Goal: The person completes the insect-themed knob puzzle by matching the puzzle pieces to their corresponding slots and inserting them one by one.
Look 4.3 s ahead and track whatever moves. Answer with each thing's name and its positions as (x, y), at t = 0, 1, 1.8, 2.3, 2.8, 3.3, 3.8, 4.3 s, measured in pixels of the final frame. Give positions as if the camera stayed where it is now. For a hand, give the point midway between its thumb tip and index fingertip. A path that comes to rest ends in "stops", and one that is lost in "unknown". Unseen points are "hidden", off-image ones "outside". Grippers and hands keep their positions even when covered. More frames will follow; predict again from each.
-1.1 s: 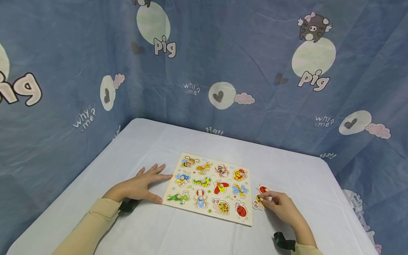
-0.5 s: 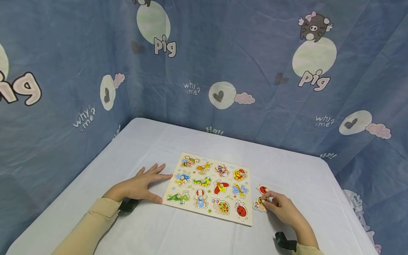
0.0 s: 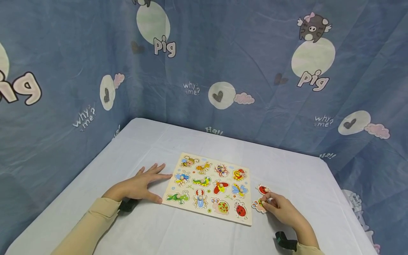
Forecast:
snail puzzle piece: (261, 205) (261, 204) (260, 200) (256, 198) (251, 197) (245, 197) (238, 198) (229, 200)
right hand: (254, 202) (257, 204) (254, 199) (251, 197) (246, 197) (241, 196) (233, 196) (224, 198)

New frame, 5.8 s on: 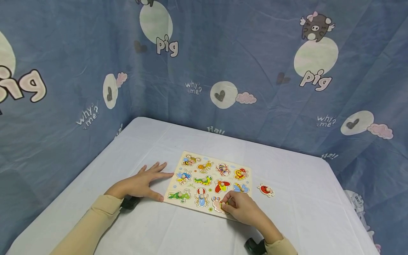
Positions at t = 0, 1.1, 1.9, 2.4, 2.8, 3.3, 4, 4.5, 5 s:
right hand: (216, 204) (215, 205) (247, 184) (259, 182) (260, 186) stops

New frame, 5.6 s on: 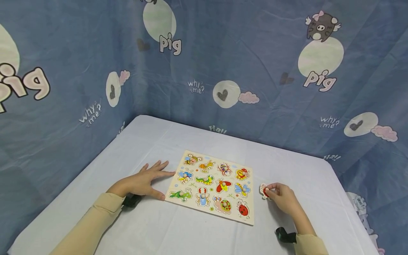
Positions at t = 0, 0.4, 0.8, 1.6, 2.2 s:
red ladybug puzzle piece: (265, 191) (257, 199) (248, 203) (243, 208) hidden
right hand: (259, 190) (251, 196) (242, 202) (236, 206) unknown

